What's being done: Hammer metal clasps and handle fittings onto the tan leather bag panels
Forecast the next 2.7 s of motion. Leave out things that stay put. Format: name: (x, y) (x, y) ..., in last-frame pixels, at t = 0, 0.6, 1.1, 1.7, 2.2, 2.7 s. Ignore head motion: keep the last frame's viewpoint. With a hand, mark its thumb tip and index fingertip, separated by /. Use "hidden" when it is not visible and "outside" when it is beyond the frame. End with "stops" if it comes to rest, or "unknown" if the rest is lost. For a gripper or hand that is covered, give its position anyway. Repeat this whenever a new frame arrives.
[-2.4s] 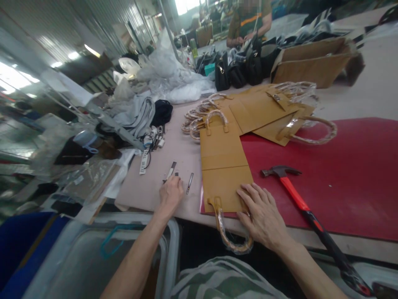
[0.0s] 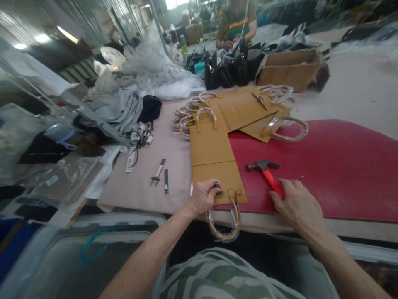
claw hammer with red and black handle: (283, 197) (288, 183) (257, 206) (281, 194) (287, 202) (287, 202)
thin round metal hole punch: (216, 186) (219, 188) (217, 190) (217, 189) (187, 174) (184, 179)
left hand: (218, 188)/(222, 191) (219, 191)/(224, 193) (219, 191)/(224, 193) (220, 191)/(224, 192) (193, 174)/(196, 176) (187, 182)/(186, 178)
right hand: (272, 188)/(275, 184) (265, 190)/(271, 201) (262, 208)/(271, 216) (270, 189)/(271, 187) (229, 207)/(226, 191) (228, 239)/(223, 208)

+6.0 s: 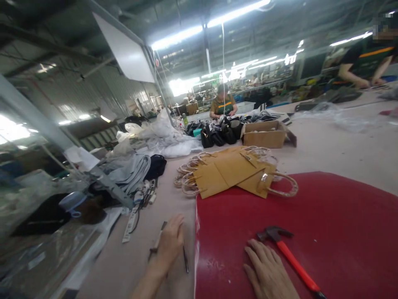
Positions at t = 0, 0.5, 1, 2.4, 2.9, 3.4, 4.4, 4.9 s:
tan leather bag panel with metal clasp: (223, 171) (223, 171) (204, 202) hidden hidden hidden (219, 214) (219, 214)
left hand: (178, 226)/(183, 218) (191, 201)/(195, 201) (176, 184)/(179, 182) unknown
right hand: (248, 263)/(244, 248) (253, 263)/(248, 250) (250, 262)/(247, 249) (251, 262)/(247, 250) (250, 261)/(246, 250) (247, 264)/(246, 248) (233, 264)/(231, 248) (238, 266)/(233, 252)

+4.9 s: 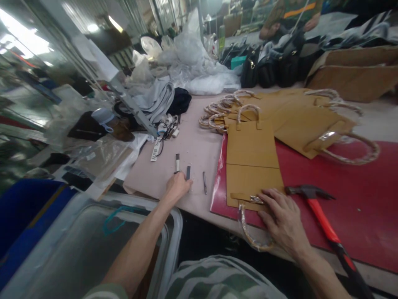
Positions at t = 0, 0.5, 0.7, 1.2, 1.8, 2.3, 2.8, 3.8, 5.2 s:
flat metal punch with crosswise screw: (177, 164) (177, 164) (181, 165) (201, 174) (218, 187) (218, 189) (224, 192) (223, 189) (221, 188)
left hand: (192, 181)/(188, 181) (183, 169)/(179, 171) (183, 171)/(181, 171) (208, 177)/(205, 174) (227, 190)/(227, 188) (228, 192)/(228, 189) (232, 194)/(235, 190) stops

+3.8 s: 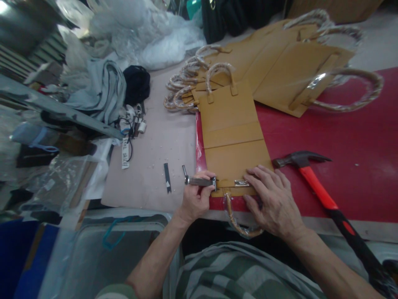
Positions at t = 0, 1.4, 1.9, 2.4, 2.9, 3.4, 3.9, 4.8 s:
claw hammer with red and black handle: (330, 204) (330, 204) (330, 204) (330, 204) (330, 204) (330, 204) (330, 204) (337, 218)
flat metal punch with crosswise screw: (201, 182) (199, 181) (196, 179) (202, 181) (198, 177) (205, 179) (214, 180) (215, 179)
left hand: (212, 185)/(210, 181) (211, 183)/(212, 182) (209, 182)/(209, 181) (212, 183)/(213, 181) (210, 182)/(212, 180) (214, 184)/(216, 182) (217, 185)/(221, 181) (218, 186)/(222, 183)

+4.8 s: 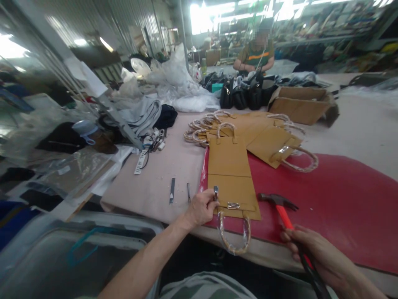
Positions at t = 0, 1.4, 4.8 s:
claw hammer with red and black handle: (297, 245) (303, 232) (303, 232)
tan leather bag panel with metal clasp: (230, 174) (230, 174) (230, 185)

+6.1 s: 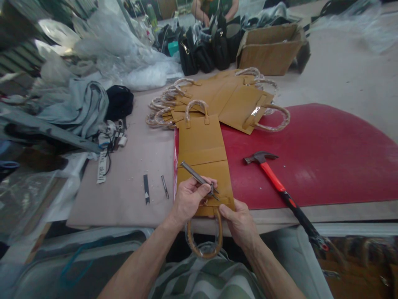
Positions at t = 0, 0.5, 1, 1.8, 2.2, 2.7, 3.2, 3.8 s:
flat metal punch with crosswise screw: (198, 177) (198, 179) (200, 181) (204, 182) (207, 183) (209, 180) (213, 181) (221, 190)
left hand: (211, 184)/(211, 183) (212, 187)/(213, 186) (215, 189)/(215, 188) (218, 192)/(217, 189) (218, 195)/(220, 191) (217, 191)/(221, 188) (220, 192)/(222, 189) (222, 198)/(224, 197)
right hand: (219, 205)/(213, 200) (218, 206)/(213, 199) (218, 206)/(214, 200) (220, 212)/(215, 211) (220, 212)/(215, 210) (217, 206)/(214, 202) (218, 210)/(219, 212) (280, 201)/(282, 198)

